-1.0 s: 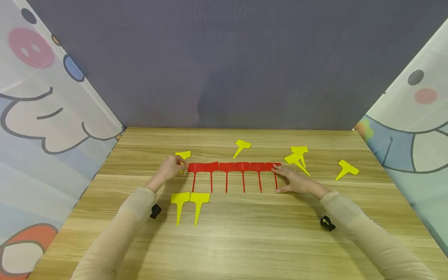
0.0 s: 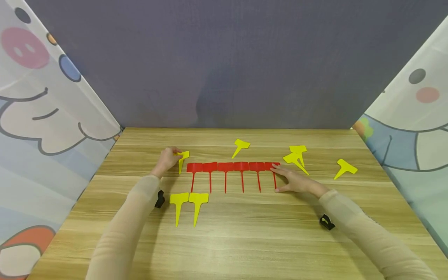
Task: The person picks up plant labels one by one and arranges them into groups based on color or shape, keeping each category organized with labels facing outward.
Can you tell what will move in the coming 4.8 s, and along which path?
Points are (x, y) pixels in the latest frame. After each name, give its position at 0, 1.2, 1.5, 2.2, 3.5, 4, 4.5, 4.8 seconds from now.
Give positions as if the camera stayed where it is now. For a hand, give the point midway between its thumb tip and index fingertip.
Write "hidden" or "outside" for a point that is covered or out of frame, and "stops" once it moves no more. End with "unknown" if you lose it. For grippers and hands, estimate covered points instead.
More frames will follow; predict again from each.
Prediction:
yellow T-shaped plant label: (183, 158) (182, 158) (182, 158) (182, 158) (180, 156) (187, 157) (196, 162) (201, 166)
left hand: (178, 155) (182, 155) (182, 155) (181, 156) (179, 153) (185, 153) (195, 158) (201, 163)

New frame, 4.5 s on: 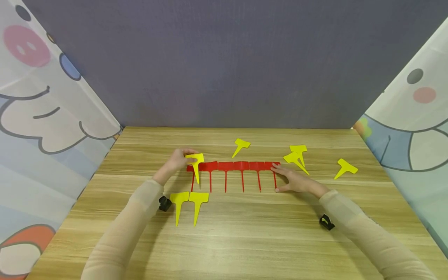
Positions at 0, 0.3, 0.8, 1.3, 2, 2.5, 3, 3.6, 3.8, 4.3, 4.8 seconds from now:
yellow T-shaped plant label: (196, 161) (201, 165) (210, 173) (213, 182) (216, 192) (216, 195) (217, 197) stops
left hand: (195, 157) (201, 162) (210, 171) (215, 180) (218, 190) (218, 193) (219, 195) (219, 197) (219, 197) (219, 196) (203, 195)

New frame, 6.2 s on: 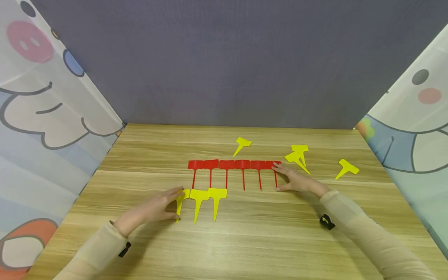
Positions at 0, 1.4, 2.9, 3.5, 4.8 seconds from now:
right hand: (276, 181) (273, 170) (245, 141) (243, 140) (239, 146)

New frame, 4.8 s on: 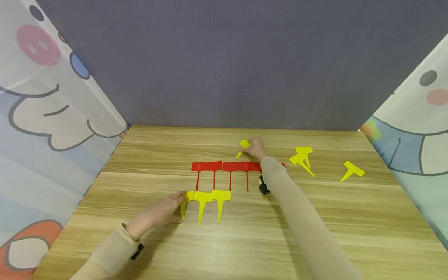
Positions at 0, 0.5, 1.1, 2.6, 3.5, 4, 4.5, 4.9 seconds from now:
yellow T-shaped plant label: (244, 145) (244, 146) (246, 145) (244, 153) (243, 182) (243, 192) (243, 196) (242, 196)
right hand: (243, 148) (243, 146) (248, 143) (249, 148) (248, 177) (248, 187) (246, 193) (246, 194)

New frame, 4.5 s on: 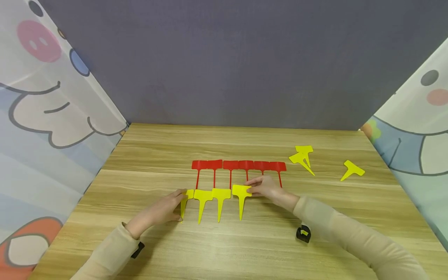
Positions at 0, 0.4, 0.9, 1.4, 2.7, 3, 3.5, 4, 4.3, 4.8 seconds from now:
right hand: (245, 191) (246, 193) (244, 195) (243, 197) (253, 189) (259, 182) (270, 172) (281, 165) (287, 160) (294, 155)

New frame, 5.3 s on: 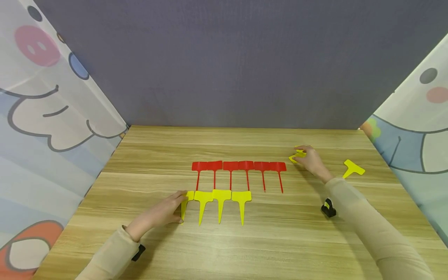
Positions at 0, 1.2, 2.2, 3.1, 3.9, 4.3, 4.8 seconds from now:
yellow T-shaped plant label: (297, 158) (297, 158) (296, 157) (297, 159) (288, 166) (282, 172) (276, 179)
right hand: (297, 154) (299, 156) (299, 154) (302, 152) (293, 160) (288, 167) (281, 174)

